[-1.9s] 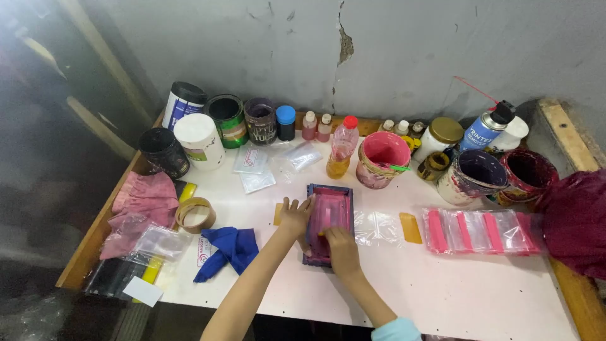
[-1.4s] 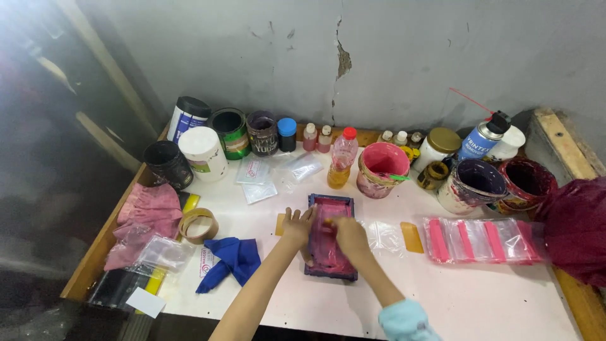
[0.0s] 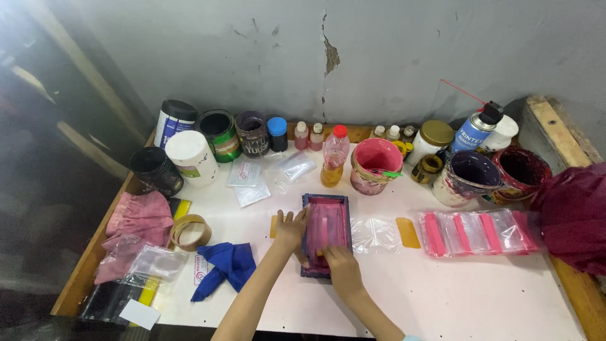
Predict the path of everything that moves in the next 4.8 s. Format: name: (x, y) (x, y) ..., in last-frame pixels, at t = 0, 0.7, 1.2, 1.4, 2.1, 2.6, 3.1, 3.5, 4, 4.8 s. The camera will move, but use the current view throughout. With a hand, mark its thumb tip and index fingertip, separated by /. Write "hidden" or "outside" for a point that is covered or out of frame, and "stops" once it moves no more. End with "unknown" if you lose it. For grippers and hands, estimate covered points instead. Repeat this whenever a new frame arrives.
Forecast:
small yellow squeegee: (323, 252) (322, 224) (324, 247) (324, 216) (319, 227) (325, 222) (319, 218) (321, 251) (322, 219) (322, 212)
left hand: (306, 268)/(309, 208) (305, 266)/(310, 206) (305, 267)/(310, 207) (296, 236)/(315, 209) (295, 236)/(315, 208) (304, 268)/(309, 207) (304, 265)/(309, 207) (304, 262)/(309, 205) (297, 233)/(315, 207) (295, 240)/(316, 206)
right hand: (327, 259)/(322, 255) (325, 231)/(317, 224) (322, 252)/(319, 251) (330, 217)/(321, 219) (322, 232)/(316, 226) (333, 228)/(318, 222) (322, 225)/(318, 218) (326, 259)/(321, 252) (327, 220)/(318, 219) (329, 216)/(319, 209)

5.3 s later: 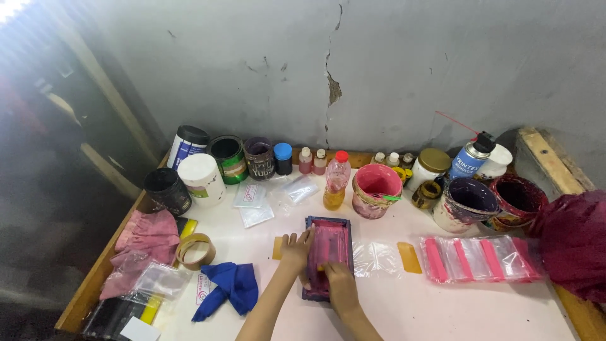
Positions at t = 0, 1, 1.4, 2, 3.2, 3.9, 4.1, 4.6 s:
small yellow squeegee: (323, 268) (328, 292) hidden hidden (332, 289) stops
left hand: (304, 287)/(313, 227) (283, 244)/(282, 238) (282, 258)/(290, 239) (279, 261)/(291, 240) (275, 258)/(288, 240) (275, 266)/(292, 244) (275, 268)/(292, 245) (278, 274)/(293, 244)
right hand: (324, 276)/(320, 269) (328, 288)/(328, 274) (303, 301)/(309, 289) (312, 298)/(314, 293) (314, 296)/(315, 290) stops

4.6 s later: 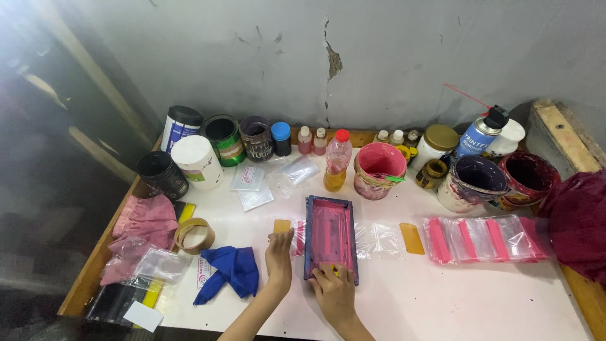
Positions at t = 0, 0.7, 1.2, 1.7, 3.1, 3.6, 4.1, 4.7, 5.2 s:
dark-edged screen printing frame with pink ink: (330, 239) (332, 239) (336, 234) (363, 230) (363, 244) stops
small yellow squeegee: (334, 273) (334, 270) hidden hidden (373, 277) (372, 277) (372, 275) (367, 274) (360, 275)
left hand: (279, 258)/(294, 229) (280, 257)/(292, 231) (272, 257)/(291, 229) (273, 252)/(288, 228) (322, 284)/(328, 263) (316, 283)/(323, 257) (314, 285)/(324, 257) (312, 277)/(321, 251) (337, 281)/(349, 220)
right hand: (311, 279)/(315, 273) (311, 278)/(315, 272) (317, 274)/(323, 268) (361, 271)/(365, 260) (344, 282)/(346, 276) (343, 280)/(344, 275) (350, 279)/(345, 275) (350, 281)/(346, 276) (367, 285)/(366, 278)

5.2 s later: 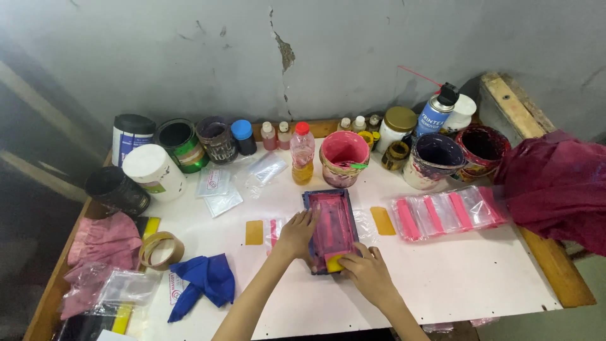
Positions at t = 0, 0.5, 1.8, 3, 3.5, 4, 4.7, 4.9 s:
small yellow squeegee: (335, 262) (330, 241) (330, 229) (343, 251) (326, 209) (332, 222) (334, 226) (330, 216)
left hand: (314, 272)/(319, 210) (314, 270)/(319, 210) (310, 232)/(313, 215) stops
right hand: (342, 271)/(341, 264) (338, 240)/(337, 243) (346, 233)/(338, 231) (346, 248)/(336, 248) (336, 210)/(324, 208) (344, 224)/(334, 220) (346, 227)/(337, 225) (338, 218)/(332, 216)

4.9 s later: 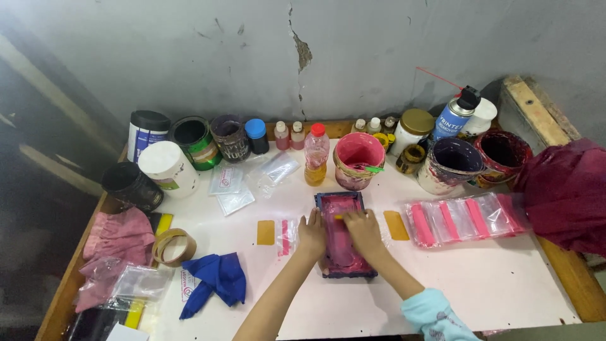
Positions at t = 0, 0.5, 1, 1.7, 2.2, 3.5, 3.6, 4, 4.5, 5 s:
small yellow squeegee: (341, 217) (340, 215) (345, 245) (332, 208) (335, 223) (343, 223) (345, 234) (344, 252) (338, 225) (334, 205)
right hand: (350, 220)/(343, 218) (350, 219)/(342, 214) (356, 246)/(347, 244) (341, 210)/(331, 206) (341, 225)/(334, 223) (350, 226)/(346, 223) (350, 238)/(346, 234) (359, 266)/(348, 257) (345, 229)/(338, 225) (344, 204)/(333, 204)

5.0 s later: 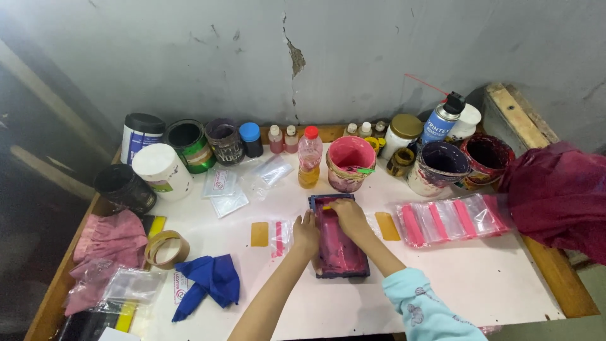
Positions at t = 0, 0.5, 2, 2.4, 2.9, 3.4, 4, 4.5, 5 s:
small yellow squeegee: (329, 207) (328, 225) (327, 211) (332, 244) (332, 248) (333, 247) (334, 252) (334, 236) (330, 244)
left hand: (313, 234)/(317, 219) (313, 231)/(316, 218) (312, 233)/(317, 218) (315, 246)/(317, 219) (327, 256)/(314, 223) (338, 269)/(318, 239) (340, 274)/(317, 237) stops
right hand: (338, 206)/(327, 207) (336, 228)/(329, 224) (334, 213)/(326, 211) (343, 253)/(335, 246) (343, 255)/(335, 248) (347, 260)/(336, 247) (350, 261)/(336, 251) (345, 245)/(334, 235) (342, 240)/(329, 240)

